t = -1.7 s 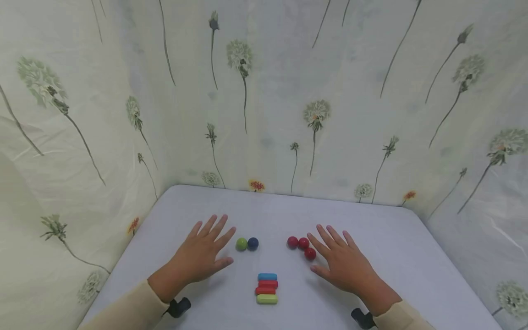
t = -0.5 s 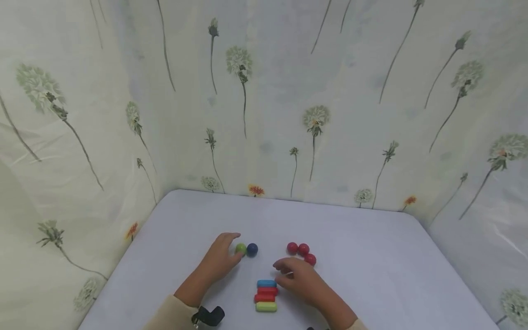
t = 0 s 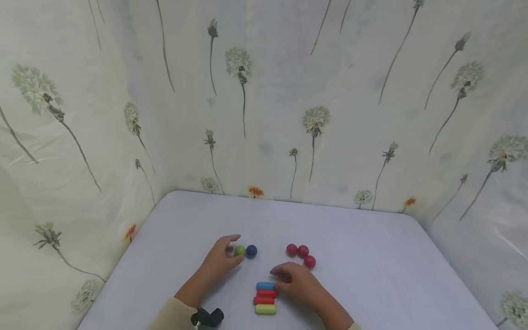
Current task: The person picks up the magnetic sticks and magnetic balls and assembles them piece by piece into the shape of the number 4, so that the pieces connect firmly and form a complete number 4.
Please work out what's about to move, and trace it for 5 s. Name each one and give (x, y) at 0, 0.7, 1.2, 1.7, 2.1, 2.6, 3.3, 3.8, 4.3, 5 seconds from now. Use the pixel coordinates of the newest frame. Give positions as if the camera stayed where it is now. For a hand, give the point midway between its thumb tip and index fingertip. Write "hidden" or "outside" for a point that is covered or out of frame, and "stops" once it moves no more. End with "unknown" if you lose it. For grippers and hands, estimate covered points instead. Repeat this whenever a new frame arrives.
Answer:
green magnetic ball: (240, 251) (242, 253) (244, 261) (247, 266) stops
dark blue magnetic ball: (252, 251) (252, 251) (252, 251) (252, 251) (252, 251) (252, 251) (253, 249) (269, 253) (280, 266) (277, 268)
light blue magnetic stick: (265, 286) (266, 286) (273, 271) (265, 268) stops
left hand: (254, 243) (252, 249) (255, 257) (258, 262) stops
right hand: (281, 277) (281, 281) (285, 268) (279, 265) (278, 265) (294, 243) (262, 244) (276, 248) (287, 261) (285, 265)

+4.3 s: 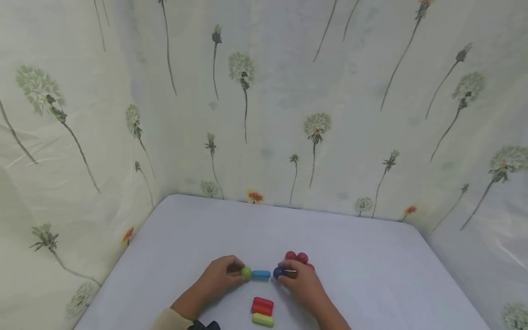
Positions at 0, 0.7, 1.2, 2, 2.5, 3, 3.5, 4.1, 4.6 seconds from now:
red magnetic stick: (263, 302) (263, 302) (263, 302) (264, 303) (241, 288) (233, 276) (233, 273) (233, 272) (238, 266)
left hand: (257, 270) (256, 268) (267, 292) (271, 296) (248, 287) (238, 275) (239, 271) (243, 269) (250, 260)

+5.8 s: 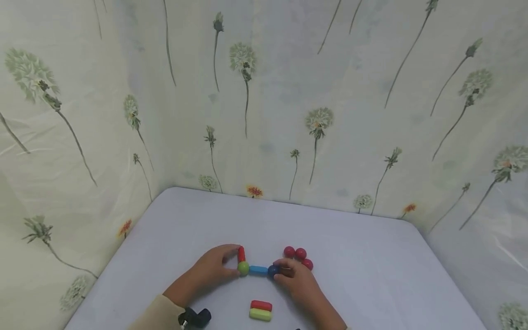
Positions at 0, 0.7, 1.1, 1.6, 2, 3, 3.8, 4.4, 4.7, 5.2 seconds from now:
red magnetic ball: (308, 265) (308, 265) (308, 265) (308, 263) (309, 262) (256, 240) (250, 243) (248, 243) stops
left hand: (252, 256) (254, 259) (252, 260) (252, 266) stops
right hand: (282, 267) (282, 268) (284, 266) (314, 254) (313, 256) (265, 235) (259, 239) (257, 239) (266, 233) (280, 264)

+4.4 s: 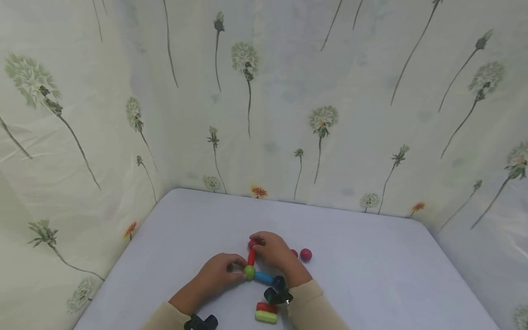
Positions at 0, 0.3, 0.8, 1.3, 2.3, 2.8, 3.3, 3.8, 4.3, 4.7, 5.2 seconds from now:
red magnetic stick: (266, 308) (266, 308) (266, 308) (266, 308) (266, 307) (267, 308) (284, 302) (301, 283) (298, 278) (294, 267) (282, 261)
right hand: (262, 240) (270, 234) (285, 266) (283, 276) (272, 306) (279, 303) (296, 301) (313, 287) (310, 279) (305, 269) (292, 262)

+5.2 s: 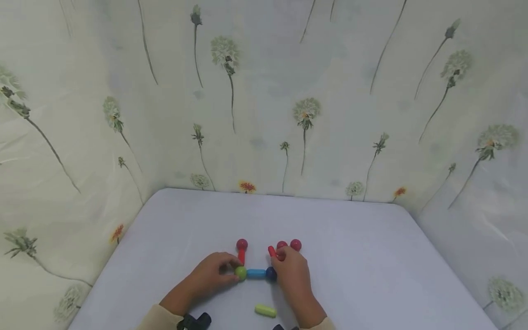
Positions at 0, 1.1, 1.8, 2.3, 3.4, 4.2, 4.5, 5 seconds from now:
red magnetic ball: (295, 245) (295, 245) (295, 245) (295, 245) (291, 238) (275, 242) stops
left hand: (253, 269) (253, 268) (257, 264) (279, 271) stops
right hand: (282, 254) (282, 251) (313, 239) (310, 238) (301, 233) (285, 238) stops

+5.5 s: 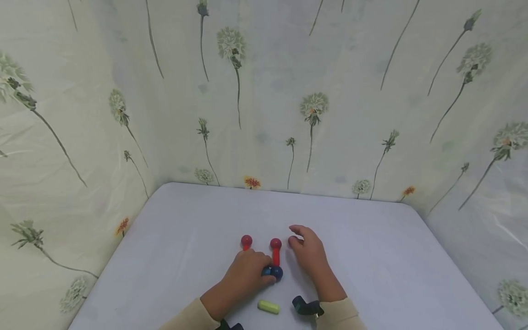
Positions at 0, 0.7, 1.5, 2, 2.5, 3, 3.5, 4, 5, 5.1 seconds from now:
yellow-green magnetic stick: (269, 306) (269, 306) (269, 306) (268, 305) (272, 301) (287, 286) (282, 281) (276, 283) stops
red magnetic ball: (290, 243) (290, 243) (290, 243) (290, 243) (290, 243) (290, 243) (290, 243) (290, 243) (301, 251) (300, 249)
left hand: (283, 271) (260, 256) (261, 265) (261, 265) (262, 265) (261, 265) (261, 265) (261, 265) (282, 277) (283, 277)
right hand: (300, 229) (304, 234) (281, 258) (275, 301) (280, 297) (295, 283) (288, 277) (278, 278) (307, 245) (305, 244)

